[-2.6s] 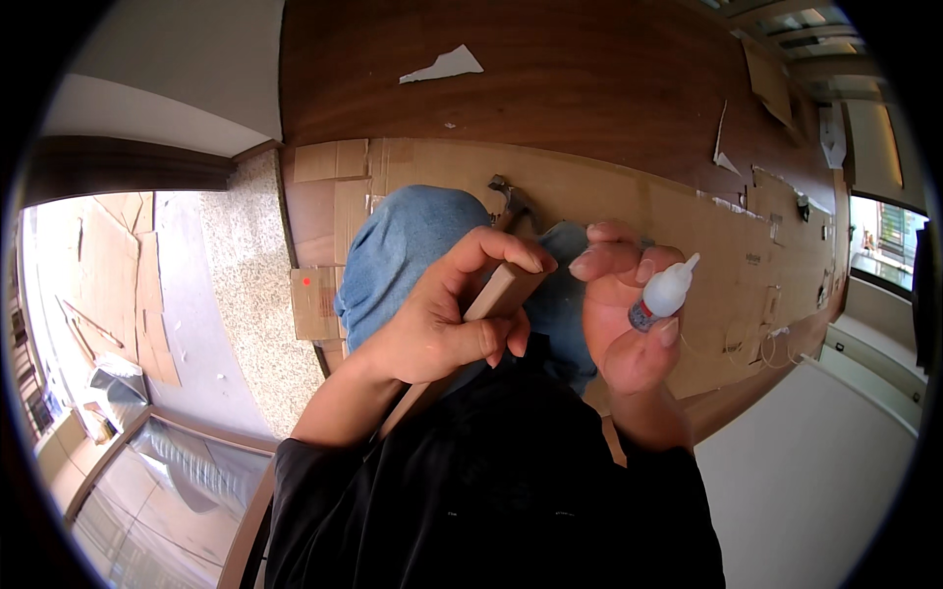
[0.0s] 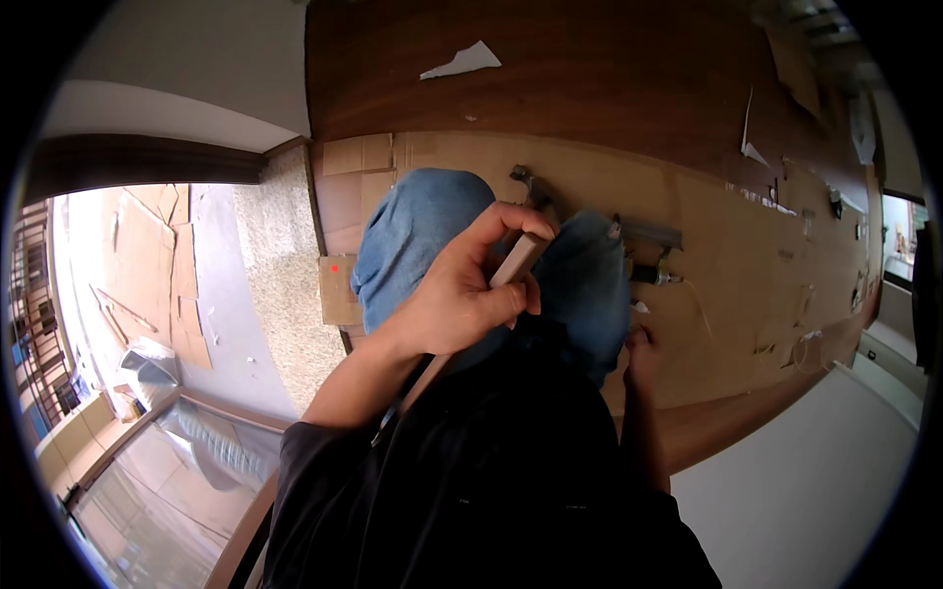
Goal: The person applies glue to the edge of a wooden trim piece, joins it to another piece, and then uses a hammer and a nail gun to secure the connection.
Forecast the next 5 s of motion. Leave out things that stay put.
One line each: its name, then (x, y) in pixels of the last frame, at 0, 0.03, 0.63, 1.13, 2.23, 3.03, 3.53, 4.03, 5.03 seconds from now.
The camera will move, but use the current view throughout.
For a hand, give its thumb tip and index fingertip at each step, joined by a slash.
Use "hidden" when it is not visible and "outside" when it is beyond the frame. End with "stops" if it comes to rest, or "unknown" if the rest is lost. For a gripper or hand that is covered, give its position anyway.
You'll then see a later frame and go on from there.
long wooden trim piece: (479, 306) (478, 306) (570, 325) (550, 338) (490, 325) (519, 319) (523, 206) (605, 123) (637, 148)
short wooden trim piece: (284, 146) (284, 146) (284, 146) (284, 146) (284, 146) (284, 146) (284, 146) (284, 146) (311, 149)
left hand: (518, 296)/(546, 230) (516, 296)/(545, 230) (568, 334)/(632, 292) (557, 348)/(605, 313) (530, 297)/(579, 215) (527, 293)/(533, 208) (418, 252)/(391, 201) (302, 144)/(307, 140) (288, 137)/(291, 128)
right hand: (636, 328)/(637, 321) (641, 323)/(640, 314) (457, 400)/(453, 329) (448, 409)/(455, 339) (464, 352)/(475, 327) (553, 302)/(550, 282) (732, 197)/(702, 173) (703, 146)/(681, 128) (713, 167)/(700, 154)

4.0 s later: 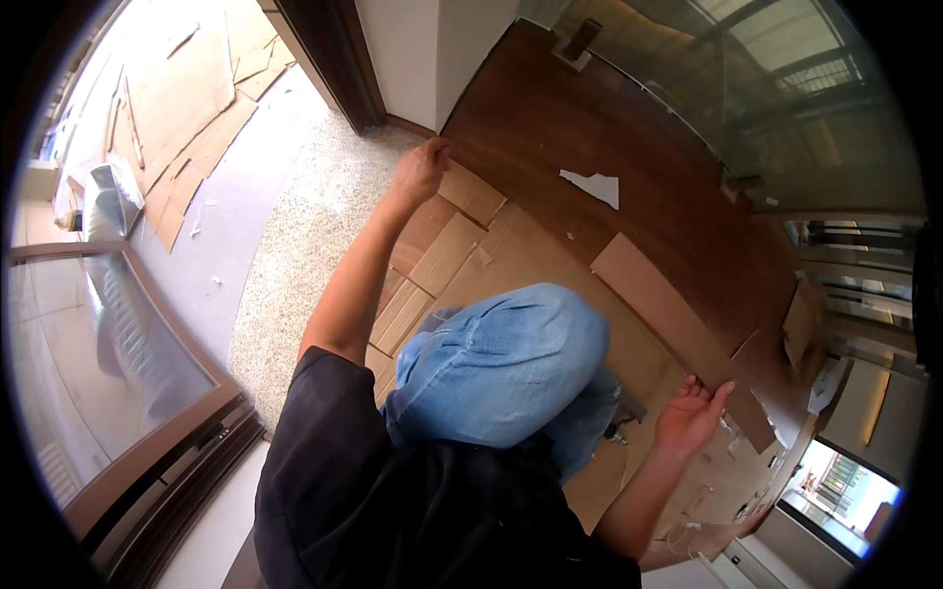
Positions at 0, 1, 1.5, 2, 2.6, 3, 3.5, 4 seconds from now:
long wooden trim piece: (685, 333) (693, 363) (648, 420) (722, 406) (670, 320) (601, 409) (603, 423) (625, 444)
short wooden trim piece: (411, 128) (467, 170) (645, 499) (691, 422) (672, 414) (662, 467) (654, 458) (648, 469)
left hand: (447, 149)/(450, 147) (463, 144)/(465, 135) (633, 497)/(645, 472) (710, 458)/(740, 442) (638, 347)/(654, 376) (577, 417)/(629, 420) (619, 463)/(664, 426) (623, 500)/(674, 439)
right hand: (733, 388)/(726, 367) (729, 402)/(726, 390) (719, 335)/(701, 325) (697, 350)/(657, 354) (694, 415)/(699, 392) (690, 461)/(670, 409) (663, 471)/(651, 409) (609, 490)/(662, 451)

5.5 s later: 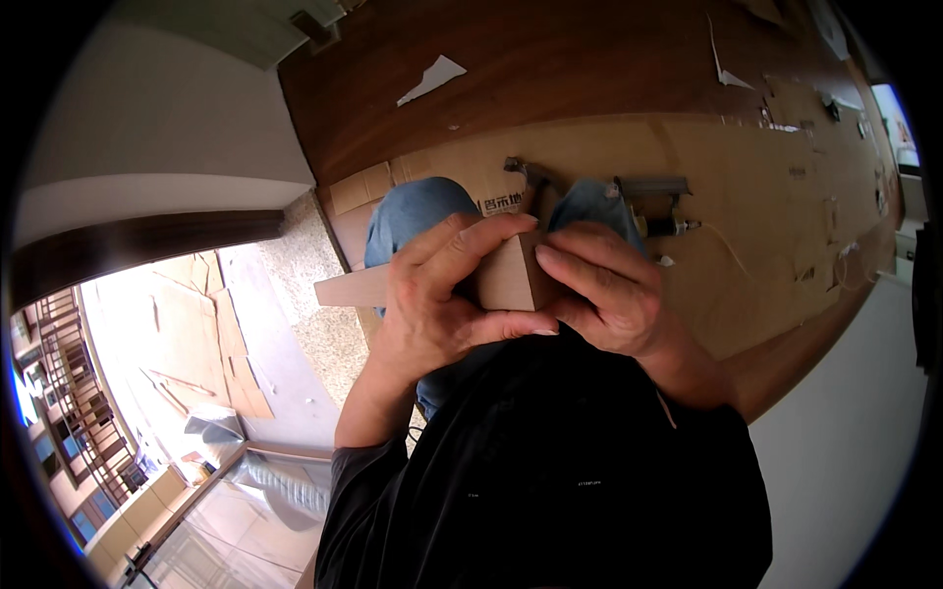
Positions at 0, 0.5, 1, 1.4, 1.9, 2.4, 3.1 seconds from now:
long wooden trim piece: (427, 280) (425, 276) (430, 274) (430, 273) (427, 270) (274, 353) (274, 368)
short wooden trim piece: (551, 271) (551, 265) (554, 263) (555, 262) (544, 240) (355, 286) (352, 291)
pneumatic nail gun: (651, 205) (651, 205) (651, 205) (651, 205) (651, 205) (651, 205) (691, 184)
left hand: (554, 329)/(524, 219) (555, 322)/(527, 210) (557, 311)/(531, 203) (562, 308)/(535, 203) (539, 283)/(491, 201) (369, 324)/(287, 276) (380, 330)/(319, 279)
right hand: (533, 309)/(536, 250) (535, 305)/(539, 244) (538, 302)/(542, 242) (540, 299)/(542, 242) (566, 264)/(580, 188) (655, 239)/(644, 206) (696, 196)/(697, 168)

